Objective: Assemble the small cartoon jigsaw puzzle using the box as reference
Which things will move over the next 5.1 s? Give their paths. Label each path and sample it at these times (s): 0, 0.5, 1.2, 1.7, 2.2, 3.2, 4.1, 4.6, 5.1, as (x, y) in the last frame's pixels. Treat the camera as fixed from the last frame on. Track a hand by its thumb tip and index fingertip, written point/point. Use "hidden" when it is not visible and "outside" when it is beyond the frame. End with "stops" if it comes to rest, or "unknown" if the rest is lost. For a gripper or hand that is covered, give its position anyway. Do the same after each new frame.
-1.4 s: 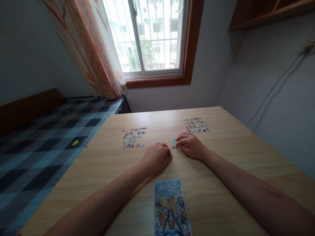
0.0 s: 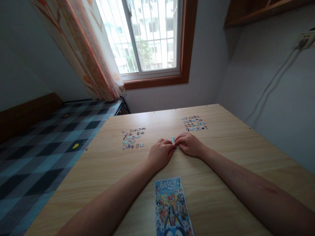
left hand: (174, 149)/(176, 149) (171, 148)/(171, 148) (173, 149)/(176, 147) (173, 149)/(175, 145) (171, 151)/(173, 148) (166, 182)/(167, 178) (160, 173)/(153, 173) (129, 150)/(131, 150) (131, 153)/(137, 149)

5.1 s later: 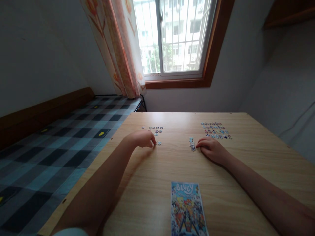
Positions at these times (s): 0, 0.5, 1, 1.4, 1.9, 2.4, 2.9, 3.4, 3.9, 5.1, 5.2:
small orange and blue jigsaw piece: (155, 145) (158, 156) (191, 162) (194, 159) (194, 160) (194, 158) (192, 151) (192, 151) (193, 151) (192, 148) (192, 148)
left hand: (150, 148)/(155, 145) (157, 154)/(157, 155) (190, 163)/(189, 165) (193, 158)/(193, 158) (191, 158)/(194, 157) (190, 157)/(193, 158) (190, 151)/(191, 151) (191, 153)/(193, 154) (191, 152)/(192, 153) (189, 151)/(189, 140) (189, 151)/(189, 140)
right hand: (202, 148)/(196, 150) (202, 147)/(196, 149) (203, 146)/(197, 148) (203, 146)/(198, 148) (202, 145)/(196, 146) (200, 146)/(194, 148) (198, 148)/(192, 151) (199, 148)/(192, 151) (194, 151)/(193, 151) (199, 151)/(191, 142) (198, 150)/(191, 142)

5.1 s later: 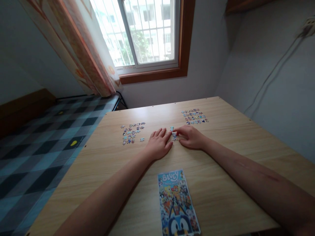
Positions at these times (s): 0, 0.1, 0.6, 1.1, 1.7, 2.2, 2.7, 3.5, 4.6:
left hand: (172, 142)/(171, 132) (172, 142)/(171, 132) (171, 142)/(173, 136) (171, 143)/(174, 138) (169, 147)/(169, 144) (165, 161)/(162, 159) (169, 152)/(164, 142) (154, 136)/(149, 130) (171, 149)/(173, 146)
right hand: (181, 140)/(173, 133) (180, 140)/(173, 133) (179, 139)/(175, 136) (178, 139)/(176, 140) (177, 139)/(176, 141) (177, 139)/(176, 141) (178, 138)/(176, 140) stops

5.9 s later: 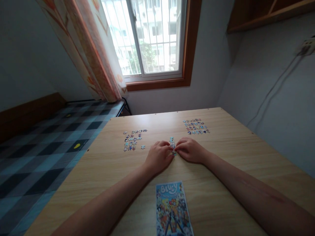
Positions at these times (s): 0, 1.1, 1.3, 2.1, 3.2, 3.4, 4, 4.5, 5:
right hand: (178, 151)/(174, 153) (177, 151)/(174, 153) (178, 151)/(175, 154) (181, 147)/(175, 148) (184, 146)/(179, 150) (184, 146)/(179, 150) (183, 146)/(177, 148) (181, 147)/(176, 150) (182, 147)/(174, 143)

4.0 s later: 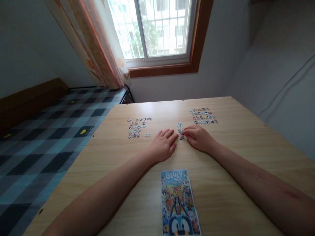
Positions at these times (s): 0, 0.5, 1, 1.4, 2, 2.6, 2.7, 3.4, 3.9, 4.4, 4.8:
small multicolored jigsaw piece: (130, 137) (130, 137) (130, 137) (130, 137) (130, 137) (130, 137) (130, 137) (130, 137) (128, 139) (125, 143) (152, 154)
left hand: (176, 144)/(179, 136) (175, 146)/(178, 136) (174, 147)/(178, 137) (173, 147)/(178, 137) (174, 147)/(178, 137) (174, 147)/(178, 137) (174, 147)/(178, 137) (152, 145)/(148, 146) (134, 137)/(122, 143) (127, 145)/(120, 144) (151, 154)/(147, 153)
right hand: (188, 135)/(182, 137) (187, 136)/(181, 138) (187, 136)/(179, 132) (187, 136)/(179, 133) (186, 136)/(178, 135) (186, 136)/(179, 137) (186, 136)/(179, 137) (188, 134)/(180, 128) stops

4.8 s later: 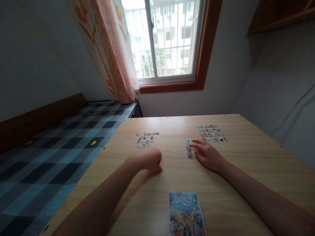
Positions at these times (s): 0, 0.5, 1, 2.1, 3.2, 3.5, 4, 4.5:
small multicolored jigsaw piece: (160, 171) (182, 167) (186, 162) (192, 159) stops
left hand: (160, 171)/(155, 169) (179, 166)/(178, 167) (183, 161)/(183, 162) (189, 158)/(189, 159) (190, 157)/(188, 158) (186, 154)/(186, 156) (188, 155)/(188, 156) (188, 155)/(189, 156)

